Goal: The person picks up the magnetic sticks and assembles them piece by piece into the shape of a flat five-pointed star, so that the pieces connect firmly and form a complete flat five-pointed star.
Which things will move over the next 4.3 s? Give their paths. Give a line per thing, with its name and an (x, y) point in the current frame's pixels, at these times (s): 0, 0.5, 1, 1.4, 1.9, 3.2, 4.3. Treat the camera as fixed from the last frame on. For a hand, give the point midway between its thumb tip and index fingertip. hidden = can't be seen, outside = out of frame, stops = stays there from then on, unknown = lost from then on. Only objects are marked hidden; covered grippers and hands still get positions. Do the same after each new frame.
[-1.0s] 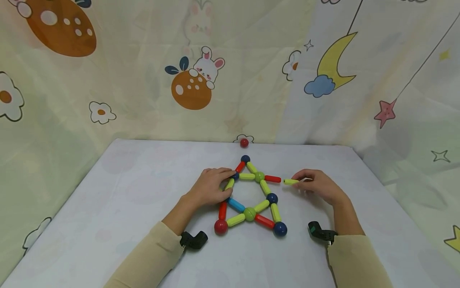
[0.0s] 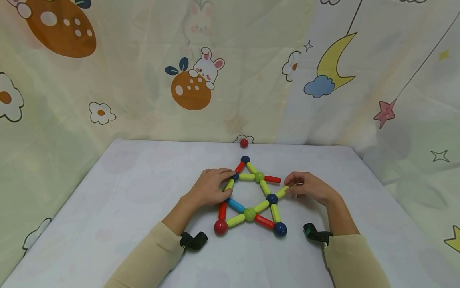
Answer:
right hand: (287, 189) (286, 187) (286, 180) (284, 165) (272, 149) (248, 143) (247, 142)

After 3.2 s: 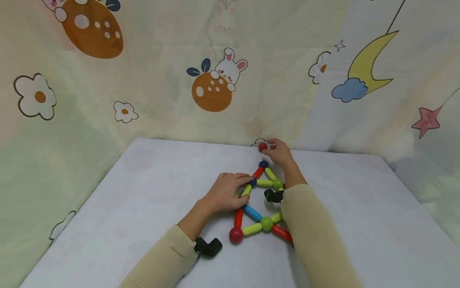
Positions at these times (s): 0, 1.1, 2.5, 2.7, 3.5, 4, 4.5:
red magnetic ball: (262, 147) (264, 147) (287, 152) (291, 162) (313, 186) (315, 193) (312, 191)
right hand: (268, 147) (267, 146) (289, 151) (294, 160) (315, 185) (317, 192) (313, 190)

